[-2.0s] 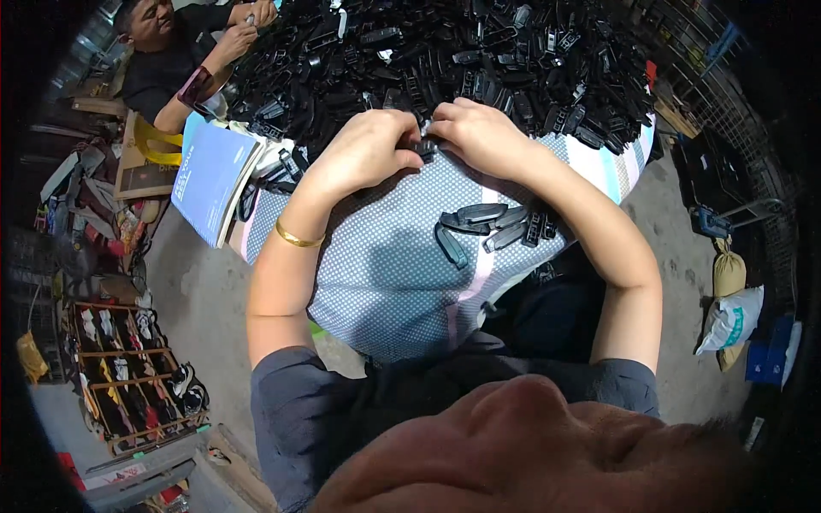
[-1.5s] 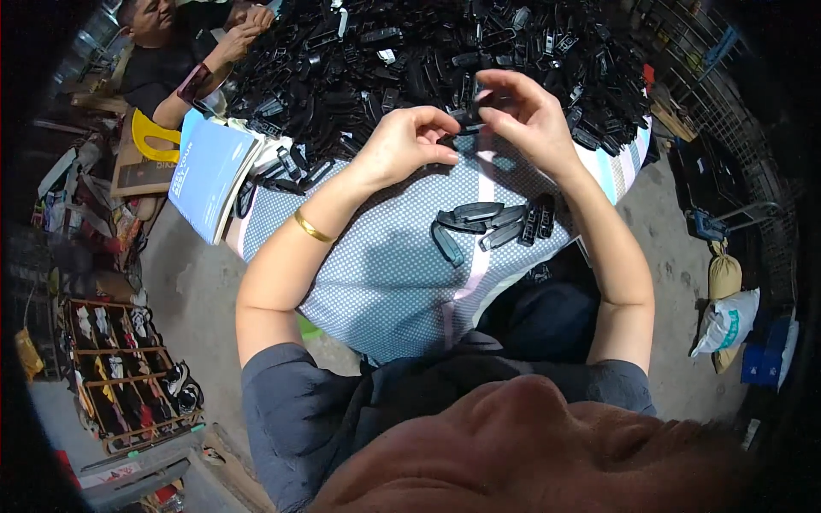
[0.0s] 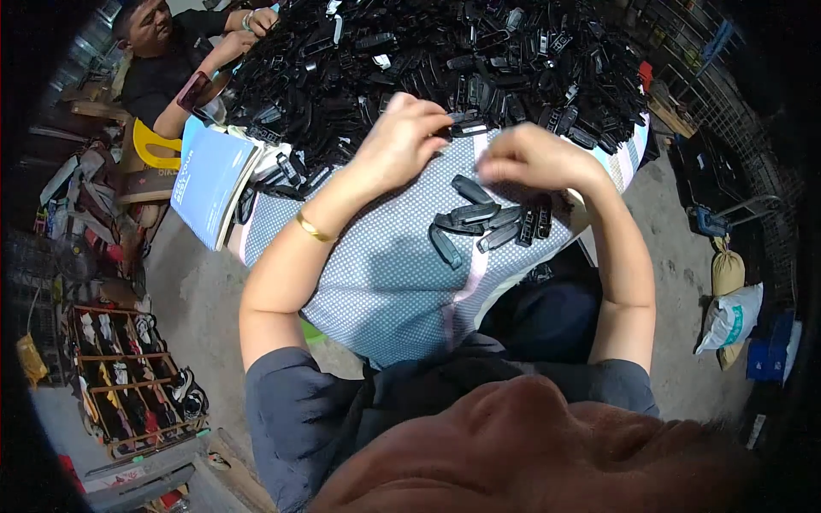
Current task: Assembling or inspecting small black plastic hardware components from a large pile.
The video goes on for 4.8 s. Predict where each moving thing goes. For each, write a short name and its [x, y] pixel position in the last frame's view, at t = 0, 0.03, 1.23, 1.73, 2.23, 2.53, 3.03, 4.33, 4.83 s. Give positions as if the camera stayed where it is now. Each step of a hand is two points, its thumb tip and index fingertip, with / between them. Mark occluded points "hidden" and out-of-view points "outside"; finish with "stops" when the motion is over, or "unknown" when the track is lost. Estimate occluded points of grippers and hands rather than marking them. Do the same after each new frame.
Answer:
black plastic clip: [459, 119] [462, 119] [479, 104] [462, 118] [459, 125] [459, 131] [485, 206] stops
black plastic clip: hidden hidden hidden hidden hidden hidden [423, 134] [457, 124] [461, 124]
left hand: [435, 137]/[444, 113] [440, 141]/[449, 118] [447, 124]/[454, 105] [447, 122]/[450, 95] [439, 116]/[457, 102] [444, 122]/[456, 103] [410, 150]/[421, 111] [448, 134]/[453, 108] [447, 126]/[450, 102]
right hand: [488, 180]/[482, 160] [486, 160]/[478, 143] [482, 115]/[486, 95] [470, 137]/[478, 120] [449, 147]/[457, 127] [458, 154]/[460, 136] [473, 165]/[456, 149] [478, 127]/[469, 107] [458, 140]/[464, 117]

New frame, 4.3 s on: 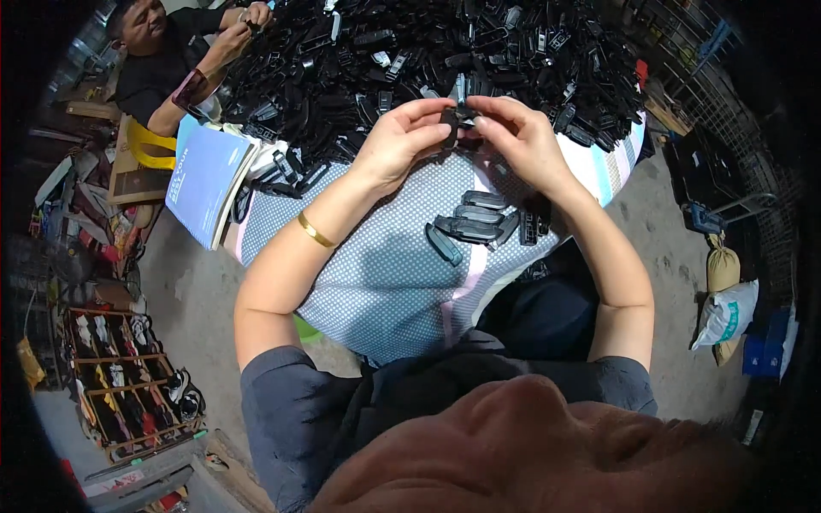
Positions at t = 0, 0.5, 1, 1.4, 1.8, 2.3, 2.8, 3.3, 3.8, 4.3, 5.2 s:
black plastic clip: [455, 121] [462, 120] [456, 123] [476, 184] stops
black plastic clip: hidden hidden hidden [466, 134] [467, 147] [437, 142] [442, 120] [448, 115] [439, 111] [449, 124] [483, 183]
left hand: [446, 131]/[450, 105] [445, 123]/[448, 99] [438, 115]/[454, 103] [463, 140]/[473, 115] [462, 160]/[469, 135] [436, 155]/[435, 134] [438, 130]/[433, 111] [445, 127]/[432, 109] [443, 117]/[437, 106] [432, 115]/[447, 100] [435, 156]/[463, 132]
right hand: [476, 124]/[466, 104] [456, 136]/[462, 113] [445, 148]/[455, 125] [487, 184]/[489, 167] [483, 102]/[469, 80] [475, 104]/[471, 90] [478, 105]/[468, 86] [465, 122]/[457, 108] [458, 124]/[450, 102] [444, 150]/[450, 129] [510, 177]/[492, 162]

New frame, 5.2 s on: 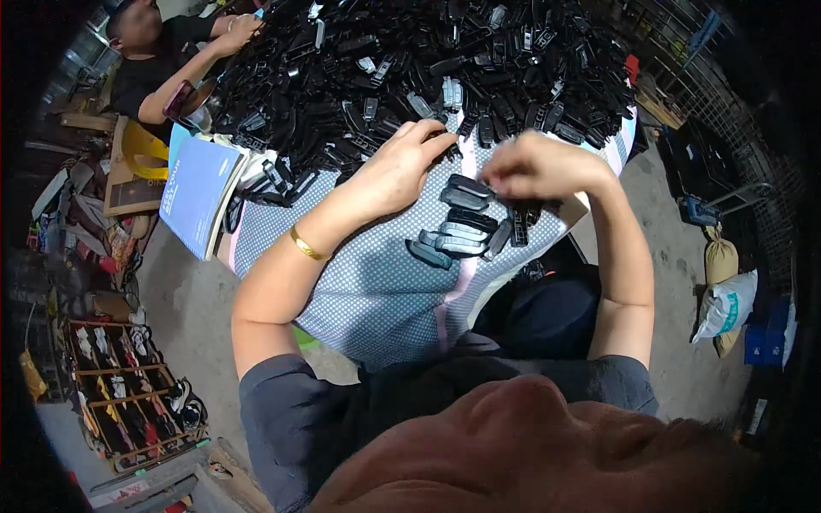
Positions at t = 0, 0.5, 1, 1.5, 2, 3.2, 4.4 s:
black plastic clip: [445, 145] [423, 141] [440, 118] [439, 123] [438, 122] [485, 191] hidden
black plastic clip: hidden hidden hidden hidden hidden [426, 142] [444, 131]
left hand: [424, 160]/[451, 134] [427, 153]/[427, 132] [424, 123]/[422, 97] [425, 126]/[424, 95] [419, 116]/[434, 97] [431, 153]/[431, 133] [429, 122]/[442, 102]
right hand: [500, 178]/[482, 163] [479, 91]/[476, 79] [453, 115]/[443, 106] [446, 119]/[441, 108] [432, 146]/[438, 130] [500, 54]/[508, 47] [435, 152]/[440, 134]

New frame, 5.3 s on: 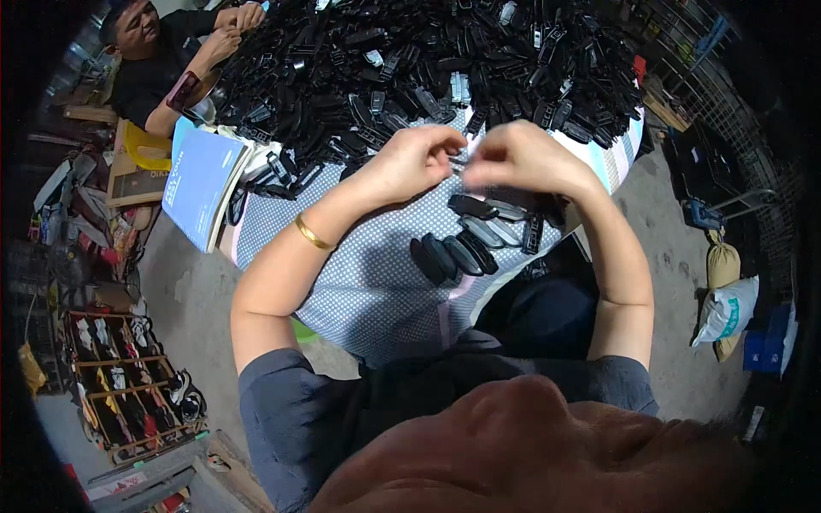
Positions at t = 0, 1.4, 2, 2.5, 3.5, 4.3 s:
black plastic clip: [455, 159] [452, 119] [453, 118] [454, 130] [475, 210] [475, 210]
black plastic clip: hidden hidden hidden hidden [440, 138] [451, 115]
left hand: [449, 170]/[460, 150] [439, 123]/[442, 96] [438, 119]/[444, 92] [439, 122]/[455, 109] [444, 146]/[447, 126] [434, 121]/[440, 98]
right hand: [470, 185]/[477, 164] [461, 137]/[470, 114] [452, 137]/[463, 113] [448, 152]/[460, 136] [524, 44]/[529, 26] [464, 134]/[459, 107]

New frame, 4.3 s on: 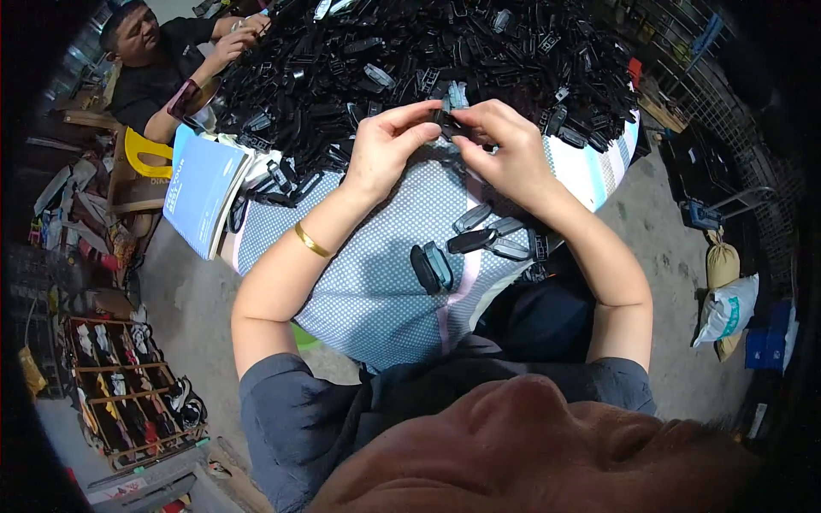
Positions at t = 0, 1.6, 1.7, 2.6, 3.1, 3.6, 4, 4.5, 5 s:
black plastic clip: hidden hidden hidden [485, 129] [486, 121] [484, 134] [491, 208] stops
black plastic clip: hidden hidden hidden hidden hidden hidden [492, 143] [476, 135] [483, 110]
left hand: [431, 129]/[437, 106] [520, 261]/[532, 248] [521, 249]/[531, 236] [469, 125]/[474, 107] [466, 117]/[472, 102] [472, 126]/[482, 116] [501, 165]/[499, 137] [471, 143]/[472, 128] [470, 120]/[472, 99]
right hand: [461, 141]/[456, 114] [538, 110]/[518, 85] [534, 110]/[513, 84] [494, 118]/[484, 118] [479, 127]/[488, 112] [482, 162]/[491, 152] [501, 97]/[502, 86] [486, 83]/[477, 64] [495, 107]/[484, 101]

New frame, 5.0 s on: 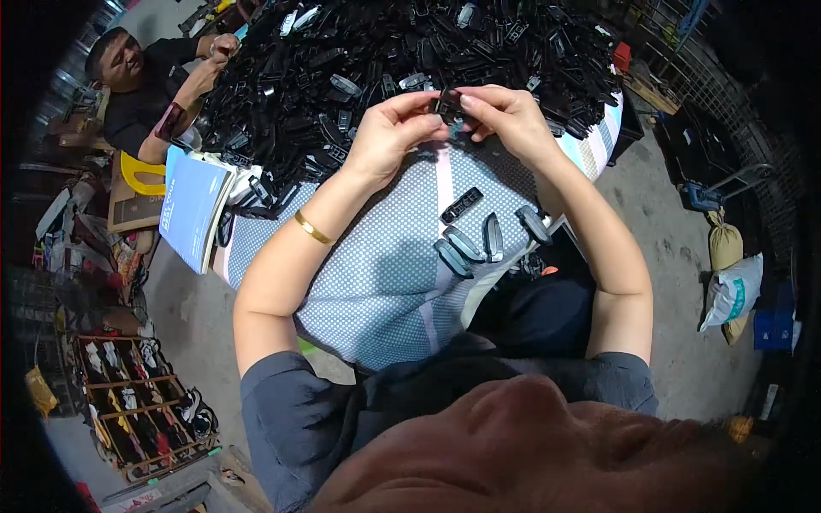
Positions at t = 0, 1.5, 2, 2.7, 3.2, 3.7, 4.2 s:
black plastic clip: [449, 108] [448, 196] stops
black plastic clip: hidden hidden [439, 147] [434, 154] [450, 142] [458, 133] [458, 130]
left hand: [435, 120]/[439, 98] [472, 152]/[488, 134] [449, 158]/[450, 133] [443, 168]/[448, 137] [453, 149]/[459, 133] [446, 136]/[450, 112] [442, 130]/[448, 107]
right hand: [460, 103]/[451, 98] [439, 87]/[453, 71] [466, 80]/[449, 61] [487, 169]/[471, 141] [489, 123]/[490, 125] [468, 128]/[462, 129] [471, 130]/[466, 130]

